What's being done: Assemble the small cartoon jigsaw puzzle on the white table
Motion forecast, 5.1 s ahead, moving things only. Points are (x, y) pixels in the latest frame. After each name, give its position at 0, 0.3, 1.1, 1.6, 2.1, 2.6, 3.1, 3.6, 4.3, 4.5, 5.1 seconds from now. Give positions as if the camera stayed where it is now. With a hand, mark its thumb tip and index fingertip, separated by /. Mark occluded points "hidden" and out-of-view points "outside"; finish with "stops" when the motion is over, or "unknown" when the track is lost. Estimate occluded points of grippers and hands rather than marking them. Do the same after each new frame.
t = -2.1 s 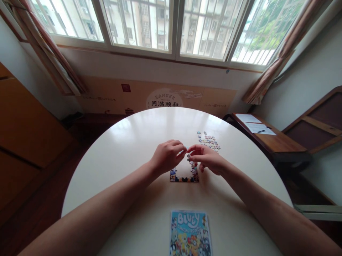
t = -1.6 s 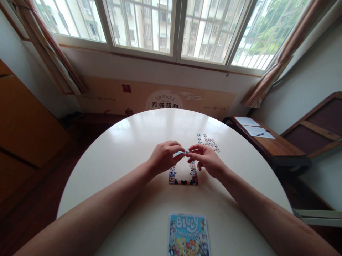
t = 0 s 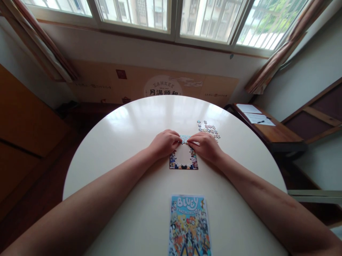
left hand: (179, 141)/(183, 143) (179, 142)/(183, 143) (177, 143)/(185, 144) (178, 144)/(185, 144) (172, 145)/(183, 145) (176, 143)/(185, 144) (182, 142)/(186, 143) (187, 150)/(189, 140) (179, 135)/(181, 126) (163, 120)/(170, 119) (162, 122)/(164, 134)
right hand: (188, 143)/(185, 144) (188, 142)/(185, 144) (201, 139)/(192, 139) (196, 143)/(188, 143) (215, 129)/(205, 127) (199, 144)/(188, 145) (201, 141)/(189, 140) (230, 124)/(224, 119) (226, 125)/(220, 120) (222, 125)/(216, 121) (204, 119)/(200, 119)

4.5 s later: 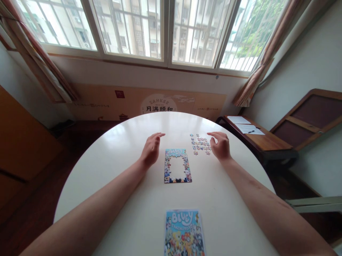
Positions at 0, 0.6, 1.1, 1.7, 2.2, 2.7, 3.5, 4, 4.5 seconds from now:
blue and black jigsaw piece: (191, 135) (191, 135) (191, 136) (186, 130) (182, 162) (184, 166) (179, 171) (179, 177) (179, 178)
left hand: (158, 136)/(165, 135) (158, 138)/(160, 149) (158, 138)/(160, 149) (157, 136)/(159, 147) (156, 135)/(158, 145) (170, 144)/(169, 149) (180, 169)/(182, 171) (180, 173)/(183, 174) (178, 174)/(180, 176)
right hand: (213, 138)/(208, 134) (197, 133)/(194, 133) (191, 138)/(194, 135) (185, 132)/(189, 130) (183, 162)/(185, 162) (186, 166)/(188, 166) (186, 170)/(184, 173) (187, 184)/(183, 185) (187, 184)/(183, 187)

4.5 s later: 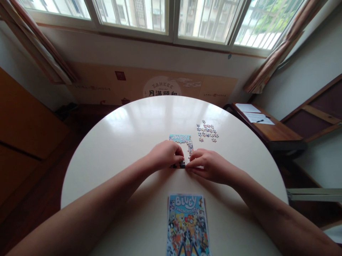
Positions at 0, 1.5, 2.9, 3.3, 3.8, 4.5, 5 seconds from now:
blue patterned jigsaw piece: hidden hidden hidden hidden (199, 131) (190, 136) (181, 152)
left hand: (181, 159)/(184, 161) (172, 132)/(163, 142) (162, 129)/(153, 138) (162, 130)/(153, 138) (162, 131)/(152, 138) (168, 135)/(157, 142) (175, 152)/(164, 153)
right hand: (190, 170)/(186, 173) (190, 170)/(187, 172) (214, 130)/(210, 125) (205, 135)/(200, 132) (198, 133)/(199, 135) (190, 136)/(190, 138) (182, 154)/(179, 152)

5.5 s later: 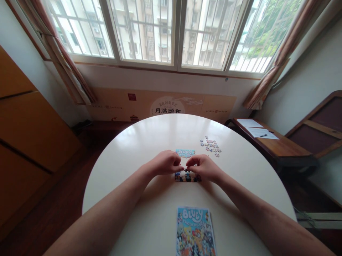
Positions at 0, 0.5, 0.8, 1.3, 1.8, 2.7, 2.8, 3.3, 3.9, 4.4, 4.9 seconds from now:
left hand: (181, 169)/(173, 169) (182, 170)/(173, 170) (183, 169)/(180, 168) (178, 169)/(188, 174) (176, 169)/(187, 175) (174, 151)/(177, 153) (172, 150)/(174, 153) (170, 149)/(170, 154) (166, 151)/(170, 153) stops
right hand: (189, 169)/(186, 168) (190, 169)/(185, 167) (196, 167)/(193, 168) (199, 181)/(192, 184) (199, 178)/(191, 180) (226, 141)/(224, 140) (224, 141)/(222, 140) (221, 143)/(218, 143) (224, 141)/(221, 140) (224, 141)/(224, 133) (212, 149)/(211, 147)

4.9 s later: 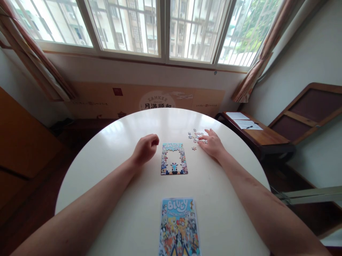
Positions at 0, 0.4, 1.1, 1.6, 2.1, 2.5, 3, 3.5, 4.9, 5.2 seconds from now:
dark multicolored jigsaw piece: (203, 144) (201, 142) (188, 147) (178, 153) (179, 155) (180, 155) (179, 161) (177, 167) stops
left hand: (152, 145)/(156, 147) (152, 145)/(157, 147) (158, 149)/(163, 152) (175, 159)/(177, 158) (175, 157)/(176, 159) (174, 156)/(175, 158) (175, 161)/(176, 163) (173, 166)/(175, 168) stops
right hand: (199, 142)/(198, 140) (198, 143)/(199, 143) (188, 149)/(189, 148) (181, 157)/(177, 151) (181, 151)/(178, 149) (183, 155)/(181, 155) (184, 162)/(181, 163) (186, 167)/(180, 171) (183, 171)/(181, 171) (183, 170)/(182, 171)

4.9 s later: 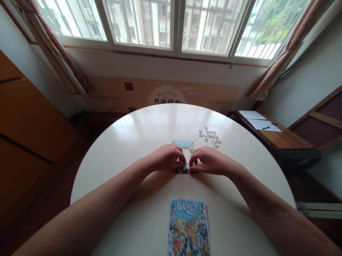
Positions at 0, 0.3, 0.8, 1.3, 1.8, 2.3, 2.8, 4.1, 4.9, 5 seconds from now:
left hand: (180, 165)/(185, 167) (181, 165)/(185, 167) (181, 165)/(185, 167) (186, 165)/(184, 166) (186, 161)/(183, 162) (177, 160)/(187, 168) (176, 161)/(186, 169) (168, 138)/(175, 139) (163, 136)/(170, 136) (163, 137)/(170, 136)
right hand: (193, 169)/(191, 170) (193, 169)/(192, 170) (193, 163)/(194, 165) (194, 165)/(196, 166) (198, 150)/(203, 155) (225, 125)/(223, 132) (212, 135)/(207, 132) (201, 142)/(199, 141) (203, 132)/(202, 133) (202, 130)/(202, 131)

